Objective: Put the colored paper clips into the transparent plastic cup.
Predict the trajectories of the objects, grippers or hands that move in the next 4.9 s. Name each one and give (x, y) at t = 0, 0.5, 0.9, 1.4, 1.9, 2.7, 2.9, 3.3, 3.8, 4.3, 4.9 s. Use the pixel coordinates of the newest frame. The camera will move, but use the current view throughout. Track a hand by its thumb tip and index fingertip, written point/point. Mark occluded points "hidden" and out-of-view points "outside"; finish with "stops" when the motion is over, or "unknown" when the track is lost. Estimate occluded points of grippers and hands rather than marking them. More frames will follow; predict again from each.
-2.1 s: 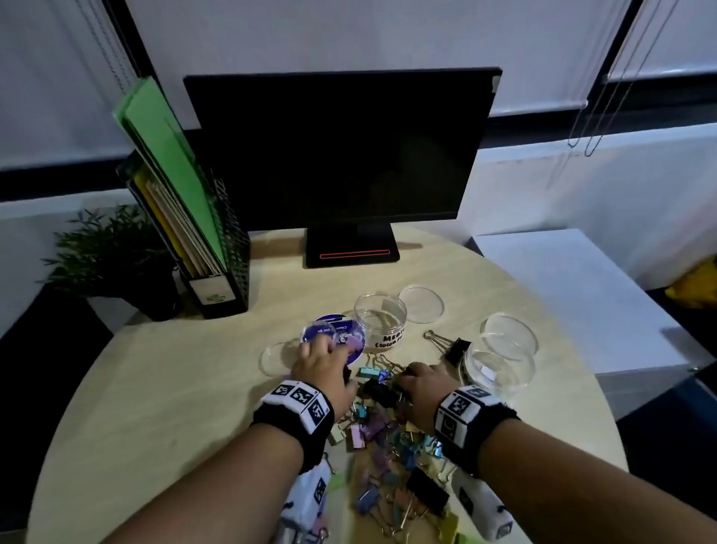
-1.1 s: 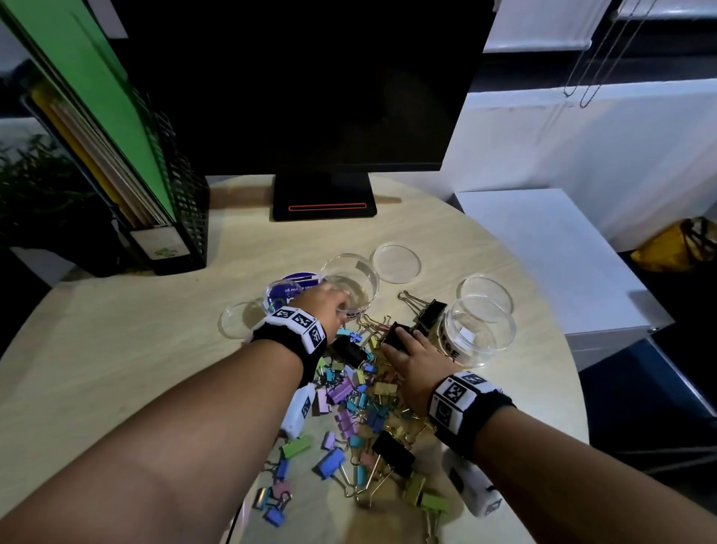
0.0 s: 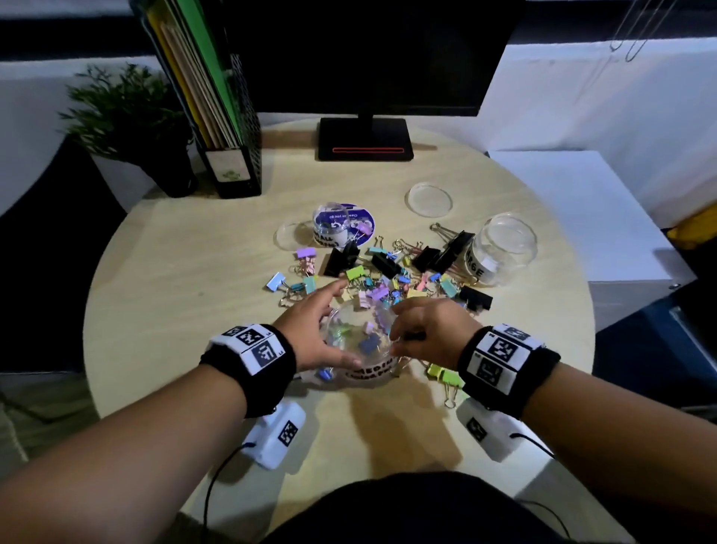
clear plastic cup: (361, 340) (368, 364) (383, 382) (406, 384) (438, 385) stops
lime green binder clip: (451, 378) (451, 378) (451, 378) (450, 375) (460, 364) (457, 335) (429, 361) (459, 396) stops
yellow binder clip: (435, 371) (435, 371) (435, 371) (435, 371) (435, 371) (435, 371) (435, 371) (435, 371) (442, 364) (437, 355) (474, 376)
blue binder clip: (369, 344) (369, 344) (370, 345) (371, 345) (372, 346) (344, 348) (362, 336) (390, 376) (383, 390) (376, 380) (388, 377)
large black binder clip: (412, 333) (418, 338) (414, 322) (421, 321) stops
left hand: (365, 370)/(348, 279) (372, 397)/(363, 306) (379, 428)/(385, 333) (396, 436)/(409, 339) (373, 341)/(382, 321) (362, 357)/(351, 344) (378, 346)/(372, 328) (408, 390)/(406, 364) (413, 402)/(415, 368) (405, 389)/(408, 346) (399, 365)/(419, 349)
right hand: (390, 352)/(391, 340) (418, 347)/(406, 321) (422, 347)/(405, 332) (453, 377)/(456, 362) (460, 372)/(462, 361) (454, 350)/(449, 323) (432, 374)/(417, 346) (433, 347)/(435, 332) (433, 371)/(429, 349) (438, 365)/(429, 351) (447, 356)/(432, 339)

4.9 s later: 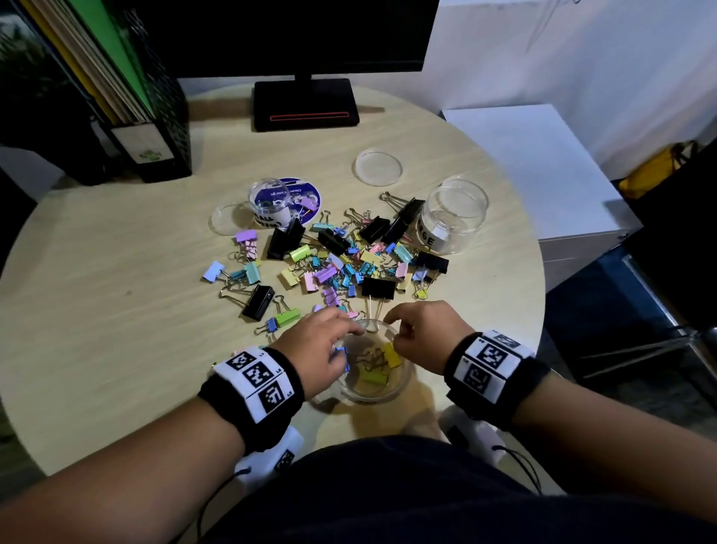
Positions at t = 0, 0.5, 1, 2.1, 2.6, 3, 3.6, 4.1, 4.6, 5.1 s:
blue binder clip: (341, 359) (378, 341) stops
purple binder clip: (330, 297) (331, 299) (334, 297) (363, 309) (400, 356) (388, 368) stops
salmon pink binder clip: (401, 270) (401, 270) hidden (420, 341) (415, 330) (411, 321) stops
pale yellow binder clip: hidden hidden hidden (418, 286) (415, 291) (413, 294) (422, 289) (423, 291) (414, 349) (414, 349)
light pink binder clip: (309, 282) (309, 282) (309, 282) (309, 282) (309, 282) (309, 282) (309, 283) (312, 293) (344, 282) (395, 346)
left hand: (346, 347)/(366, 328) (335, 311)/(333, 287) (348, 303)/(343, 280) (379, 305)/(375, 296) (422, 358)/(421, 340) (347, 288)/(344, 268) (320, 290)/(310, 267) (320, 298)/(318, 277) (359, 290)/(352, 271) (409, 353)/(412, 325)
right hand: (396, 332)/(380, 315) (429, 328)/(424, 317) (405, 289)/(394, 267) (420, 349)/(419, 342) (405, 298)/(401, 285) (405, 301)/(395, 278) (421, 298)/(414, 286) (423, 301)/(411, 289) (407, 296)/(413, 295) (413, 261)/(388, 245)

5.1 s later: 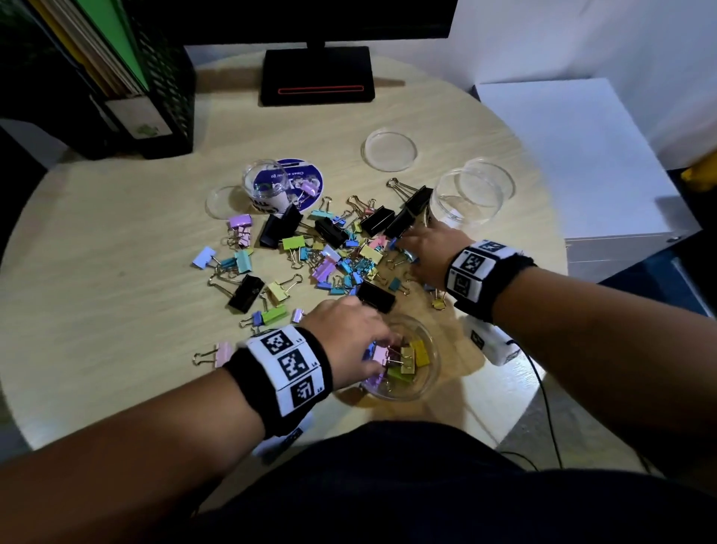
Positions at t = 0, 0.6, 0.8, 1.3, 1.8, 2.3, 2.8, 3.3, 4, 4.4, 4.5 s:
mint green binder clip: (408, 254) (404, 288) (401, 331) (395, 330) stops
purple binder clip: (324, 270) (323, 268) (323, 263) (326, 272) (316, 284) (380, 309) (387, 360) (373, 362) stops
pale yellow binder clip: (371, 255) (371, 255) (371, 255) (371, 255) (371, 255) (389, 265) (405, 275) (412, 320) (384, 345) (337, 367) (337, 367)
left hand: (394, 365)/(403, 333) (326, 275)/(329, 244) (327, 270)/(328, 241) (313, 278)/(324, 263) (312, 285)/(323, 271) (391, 317)/(405, 293) (400, 365)/(418, 343) (362, 332)/(370, 319) (289, 283)/(288, 265) (279, 300)/(285, 275) (288, 297)/(290, 270)
right hand: (415, 260)/(390, 239) (402, 307)/(393, 281) (398, 351)/(385, 322) (395, 346)/(386, 327) (388, 265)/(382, 244) (392, 267)/(378, 248) (400, 286)/(402, 264) (406, 337)/(405, 317) (376, 321)/(383, 314) (399, 273)/(396, 269) (406, 281)/(400, 276)

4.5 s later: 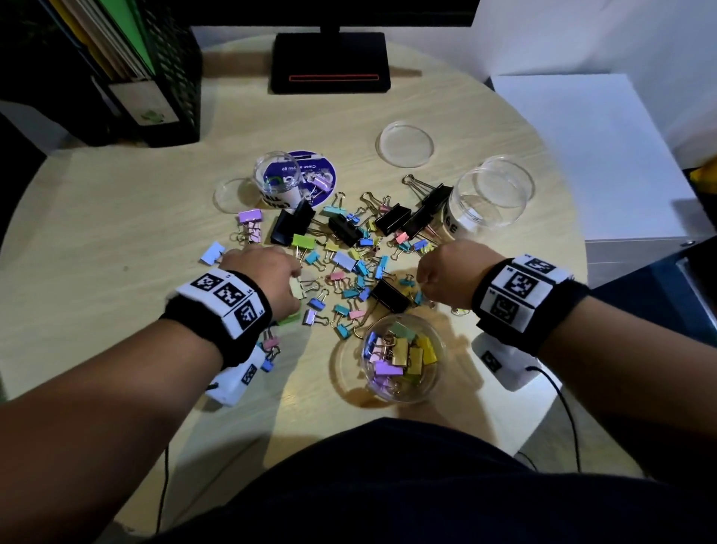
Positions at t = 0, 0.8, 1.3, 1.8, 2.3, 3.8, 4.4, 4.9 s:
clear plastic cup: (402, 358) (402, 358) (402, 358) (402, 358) (402, 358) (356, 366) (348, 347) (353, 346)
pale yellow binder clip: (296, 288) (342, 376) (260, 374) stops
lime green binder clip: (285, 317) (285, 317) (285, 317) (291, 312) (301, 309) (299, 359) stops
periwinkle binder clip: (344, 260) (344, 260) (344, 260) (346, 265) hidden hidden (265, 355) (265, 355)
light blue binder clip: (212, 252) (212, 252) (212, 252) (212, 252) (212, 252) hidden (191, 252) (296, 352)
left hand: (301, 298)/(303, 269) (365, 388)/(378, 339) (270, 313)/(283, 299) (289, 316)/(300, 299) (305, 317)/(319, 298) (234, 262)/(244, 238) (213, 255)/(205, 245) (343, 351)/(351, 314)
right hand: (424, 284)/(417, 278) (410, 304)/(393, 294) (348, 306)/(345, 307) (350, 266)/(337, 260) (365, 263)/(365, 261) (352, 349)/(340, 327) (362, 332)/(345, 313) (379, 319)/(359, 301)

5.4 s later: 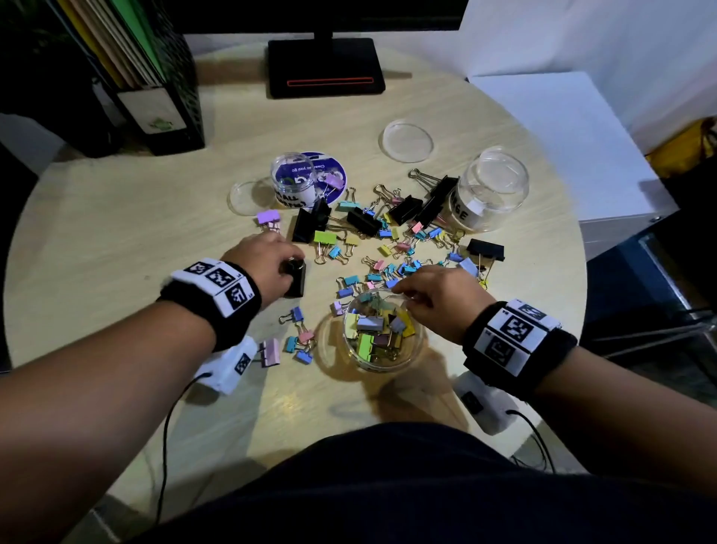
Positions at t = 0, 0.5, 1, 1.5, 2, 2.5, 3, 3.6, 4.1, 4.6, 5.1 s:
clear plastic cup: (383, 332) (360, 332) (360, 326) stops
turquoise binder clip: (283, 259) (285, 263) (316, 283) (355, 310) (337, 326) stops
lime green binder clip: (325, 238) (325, 238) (325, 238) (325, 238) (321, 244) (318, 251) (327, 273) (339, 304) (346, 303) stops
turquoise binder clip: (347, 205) (347, 205) (347, 205) (347, 205) (347, 205) (347, 205) (355, 210) (365, 218) (357, 304) (375, 301) (375, 301)
large black binder clip: (363, 222) (363, 222) (363, 222) (363, 222) (363, 217) (361, 229) (382, 234) (382, 234) (382, 234) (390, 237) (385, 248)
left hand: (291, 274)/(304, 252) (295, 269)/(301, 244) (298, 251)/(306, 245) (370, 319)/(377, 297) (333, 255)/(343, 231) (325, 255)/(324, 242) (353, 277)/(355, 264) (341, 295)/(349, 284) (340, 291)/(347, 285) (261, 222)/(275, 207) (265, 239)/(272, 215)
right hand: (411, 299)/(390, 286) (389, 300)/(370, 285) (405, 254)/(400, 246) (393, 263)/(388, 254) (383, 231)/(376, 208) (358, 219)/(363, 218) (367, 226)/(360, 224) (367, 225)/(362, 214) (373, 328)/(362, 319) (390, 261)/(384, 228) (386, 276)/(378, 239)

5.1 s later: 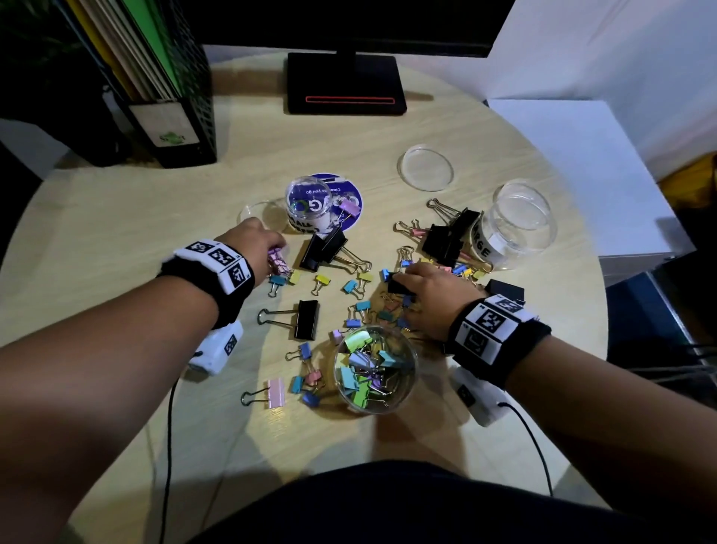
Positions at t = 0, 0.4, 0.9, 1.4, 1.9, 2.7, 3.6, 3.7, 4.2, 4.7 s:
clear plastic cup: (375, 369) (375, 369) (375, 369) (375, 369) (375, 369) (375, 369) (384, 365) (384, 365) (387, 359) (389, 348)
lilac binder clip: (273, 255) (268, 271) (268, 260) (357, 361) (366, 364) stops
pink patterned binder clip: (280, 266) (280, 279) (285, 285) (285, 285) (290, 286) (389, 344) (402, 333) stops
left hand: (274, 265)/(283, 239) (276, 277)/(278, 262) (286, 258)/(285, 252) (391, 385)/(380, 336) (293, 292)/(290, 279) (391, 340)/(387, 332) (383, 402)/(386, 304) (384, 404)/(386, 304) (391, 397)/(401, 317) (341, 294)/(345, 271)
right hand: (400, 314)/(393, 272) (400, 310)/(392, 272) (392, 305)/(390, 277) (394, 338)/(384, 338) (388, 383)/(373, 383) (387, 353)/(388, 335) (464, 319)/(447, 286) (463, 316)/(441, 284) (460, 312)/(442, 284) (472, 282)/(459, 243)

